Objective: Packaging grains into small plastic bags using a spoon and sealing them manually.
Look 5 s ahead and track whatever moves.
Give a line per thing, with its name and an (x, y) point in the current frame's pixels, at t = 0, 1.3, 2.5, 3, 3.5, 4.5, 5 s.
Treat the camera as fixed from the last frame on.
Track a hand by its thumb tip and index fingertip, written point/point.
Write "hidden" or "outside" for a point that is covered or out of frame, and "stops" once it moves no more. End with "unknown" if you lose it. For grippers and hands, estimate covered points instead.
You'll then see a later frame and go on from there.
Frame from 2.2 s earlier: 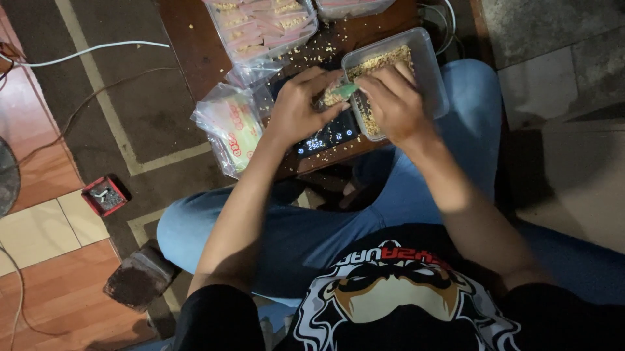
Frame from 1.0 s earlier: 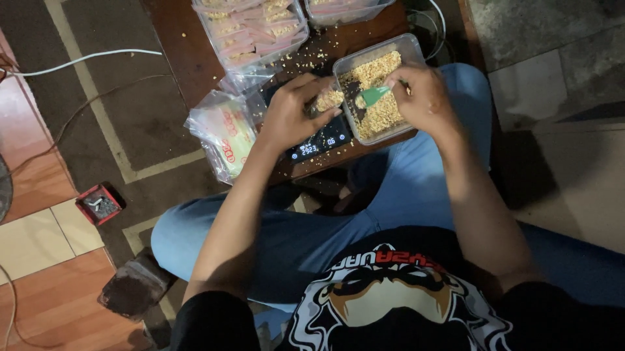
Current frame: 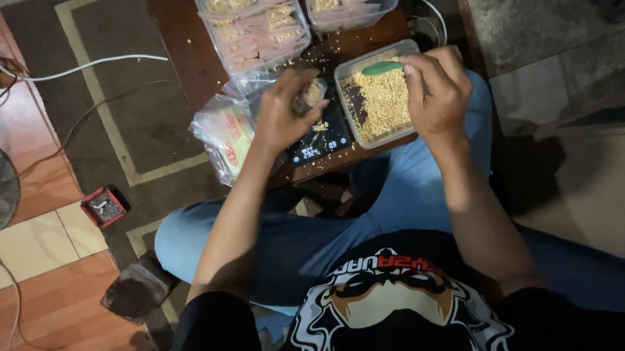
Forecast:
green plastic spoon: (383, 67) (378, 76) hidden hidden (344, 107) stops
small clear zip bag: hidden hidden hidden hidden hidden (239, 84) (295, 68)
left hand: (322, 100)/(314, 74) (325, 112)/(321, 73) (323, 100)/(310, 66) (316, 93)/(310, 91) (170, 50)/(182, 50) (196, 43)/(203, 45) (273, 60)/(276, 61)
right hand: (409, 63)/(403, 57) (404, 69)/(398, 65) (326, 92)/(324, 92) (326, 86)/(325, 90) unknown

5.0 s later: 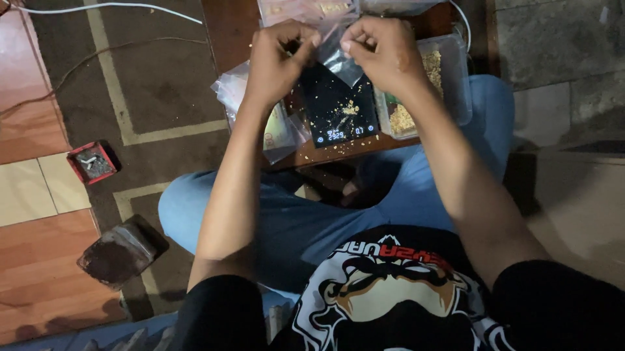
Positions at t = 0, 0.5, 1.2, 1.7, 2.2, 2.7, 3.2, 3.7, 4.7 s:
small clear zip bag: (338, 54) (351, 92) (346, 99) (357, 87) (357, 88) (355, 83) (353, 92) (354, 96) (354, 90)
left hand: (320, 41)/(322, 43) (344, 84)/(332, 87) (351, 76)/(343, 86) (360, 77)/(374, 79) (368, 101)/(371, 91) (365, 92)/(369, 76) (368, 105)/(371, 92) (367, 116)/(372, 96) (367, 113)/(373, 79)
right hand: (348, 46)/(345, 45) (354, 74)/(343, 71) (358, 93)/(361, 93) (364, 83)/(373, 75) (363, 99)/(369, 79) (371, 84)/(369, 72) (367, 98)/(369, 89) (369, 98)/(371, 98) (362, 115)/(357, 95)

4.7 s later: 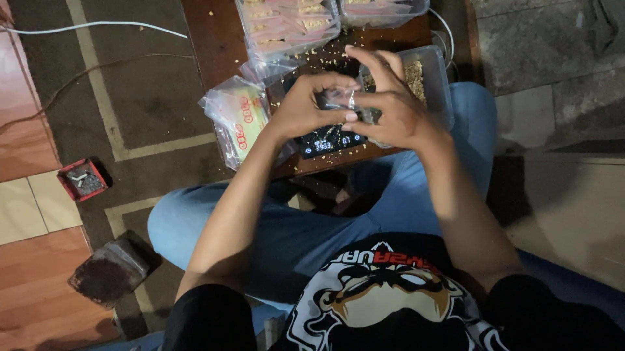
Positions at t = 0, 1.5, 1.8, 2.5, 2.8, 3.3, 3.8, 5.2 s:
small clear zip bag: (339, 98) (342, 103) (340, 103) (337, 108) (339, 110) (346, 103) (330, 81) (335, 89)
left hand: (353, 121)/(357, 88) (359, 106)/(358, 75) (362, 107)/(359, 78) (361, 118)/(364, 97) (355, 125)/(366, 101) (363, 124)/(364, 89) (340, 93)/(338, 63) (350, 99)/(345, 74)
right hand: (348, 123)/(341, 103) (343, 105)/(339, 94) (339, 107)/(336, 99) (336, 113)/(351, 125) (338, 119)/(348, 133) (371, 94)/(349, 106) (410, 124)/(412, 125) (408, 110)/(398, 112)

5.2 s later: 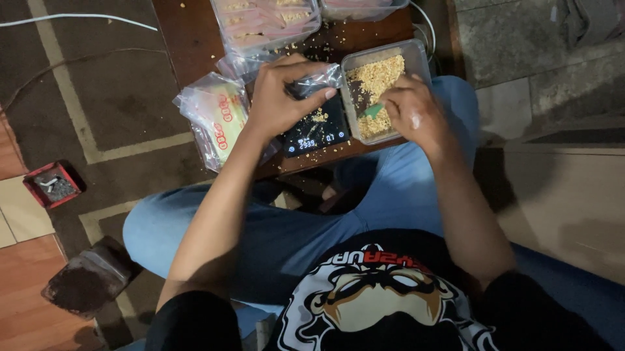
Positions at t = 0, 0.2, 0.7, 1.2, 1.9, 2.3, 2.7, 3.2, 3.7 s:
green plastic spoon: (374, 110) (379, 104) (385, 98) (360, 92) (367, 90) (376, 103) (387, 90) (351, 83) (366, 114)
small clear zip bag: (317, 82) (318, 83) (324, 95) (342, 99) (321, 76) (324, 81) (326, 89) (331, 90) (321, 77)
left hand: (332, 93)/(327, 66) (332, 93)/(328, 67) (341, 106)/(335, 81) (355, 114)/(346, 89) (338, 81)/(325, 57) (341, 90)/(329, 65) (342, 100)/(333, 74) (349, 101)/(340, 76) (335, 89)/(323, 60)
right hand: (392, 102)/(382, 104) (398, 100)/(390, 96) (404, 93)/(396, 91) (379, 88)/(371, 84) (385, 85)/(378, 83) (394, 94)/(388, 92) (407, 83)/(400, 81) (374, 74)/(366, 73) (378, 100)/(373, 104)

